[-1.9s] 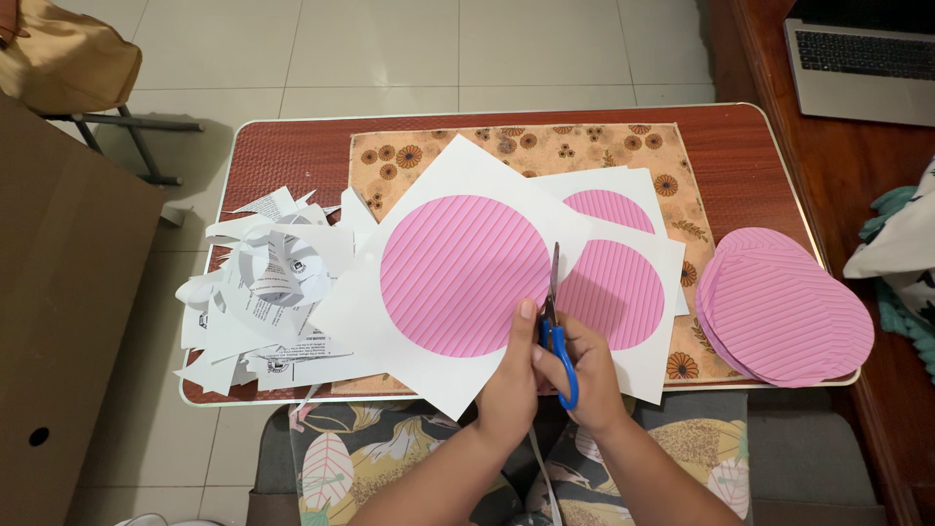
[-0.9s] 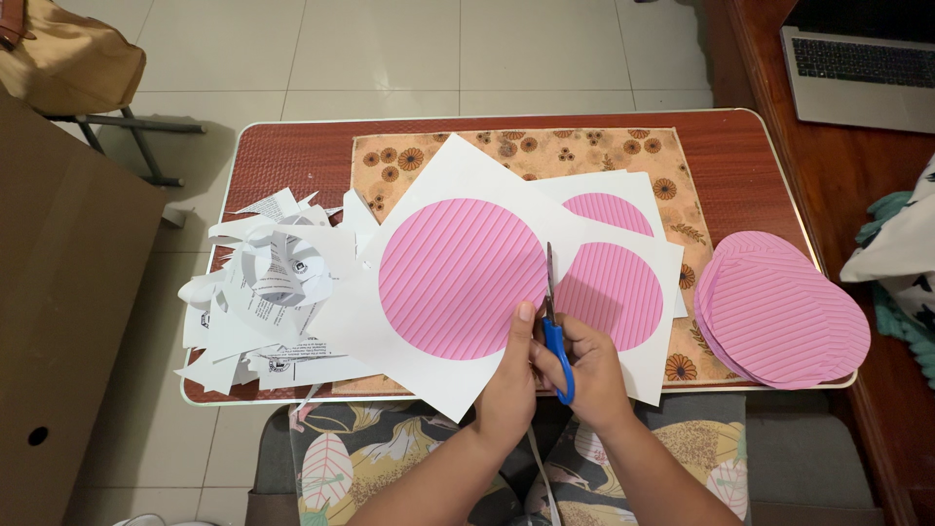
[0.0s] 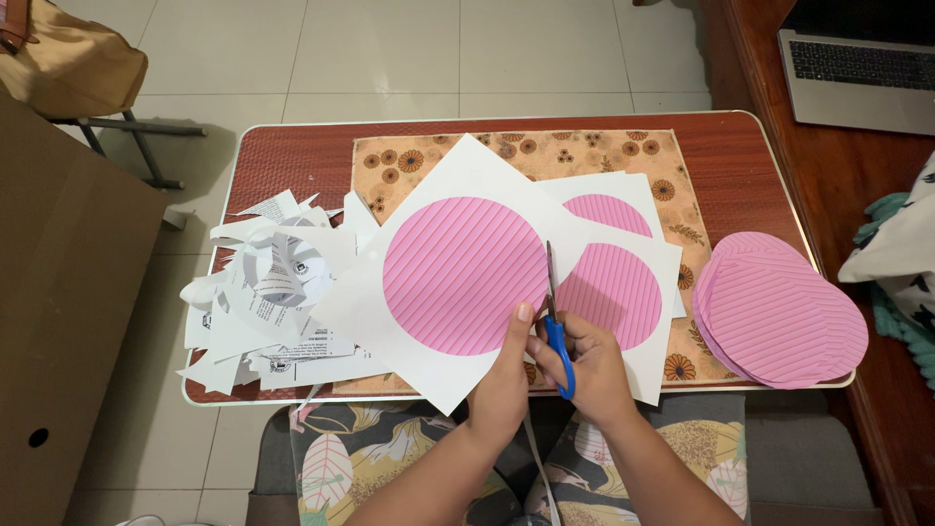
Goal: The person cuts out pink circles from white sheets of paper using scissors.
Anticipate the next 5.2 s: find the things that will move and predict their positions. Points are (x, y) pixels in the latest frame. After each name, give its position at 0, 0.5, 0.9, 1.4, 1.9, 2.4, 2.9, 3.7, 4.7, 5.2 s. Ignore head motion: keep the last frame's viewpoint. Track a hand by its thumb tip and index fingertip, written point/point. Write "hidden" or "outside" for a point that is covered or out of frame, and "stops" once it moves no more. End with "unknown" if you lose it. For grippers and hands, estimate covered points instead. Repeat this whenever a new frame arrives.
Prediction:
left hand: (525, 307)/(541, 329) (525, 309)/(537, 318) (522, 310)/(528, 307) (528, 307)/(539, 323) (526, 309)/(534, 314) (523, 308)/(532, 317) (525, 308)/(533, 312) (524, 309)/(532, 315) (520, 311)/(530, 309) (516, 305)/(530, 304)

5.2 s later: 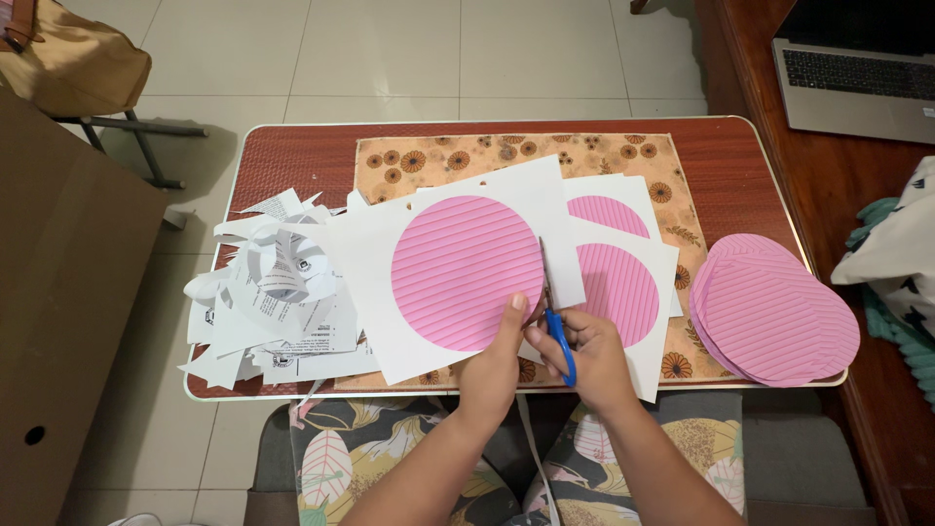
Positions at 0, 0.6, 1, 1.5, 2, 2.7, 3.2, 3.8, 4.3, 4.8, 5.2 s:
white sheet with pink striped circle: (467, 272) (474, 273) (468, 275) (476, 272) (470, 275) (482, 275) (479, 274) (475, 272) (480, 271) (475, 269) (487, 271)
left hand: (516, 302)/(529, 302) (521, 305)/(529, 304) (516, 301)/(523, 300) (520, 300)/(530, 301) (517, 301)/(520, 294) (526, 309)/(537, 309) (523, 306)/(537, 306) (520, 305)/(516, 295) (522, 303)/(514, 295) (518, 299)/(505, 287) (525, 304)/(517, 297)

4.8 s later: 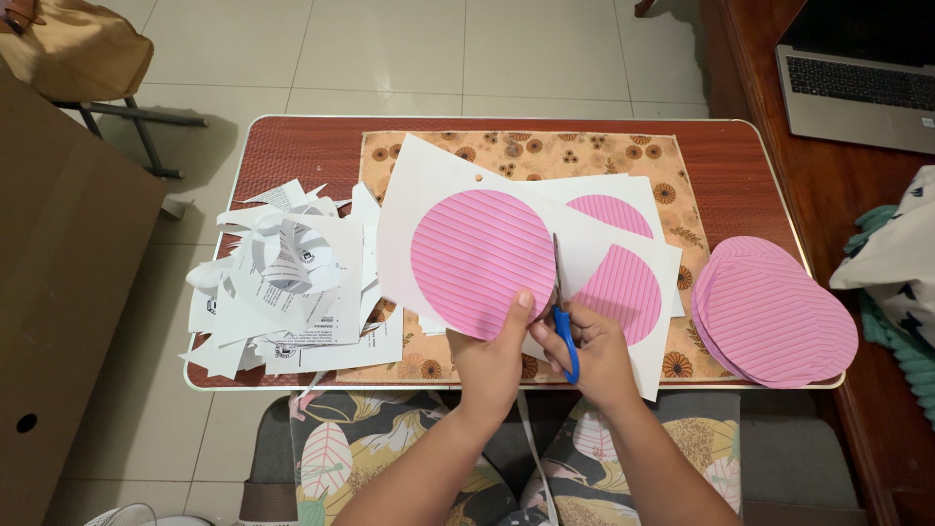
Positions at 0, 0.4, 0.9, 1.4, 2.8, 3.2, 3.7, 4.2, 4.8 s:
left hand: (525, 295)/(511, 283) (532, 300)/(523, 294) (528, 300)/(517, 292) (525, 303)/(514, 293) (523, 300)/(519, 299) (530, 302)/(523, 299) (528, 302)/(519, 296) stops

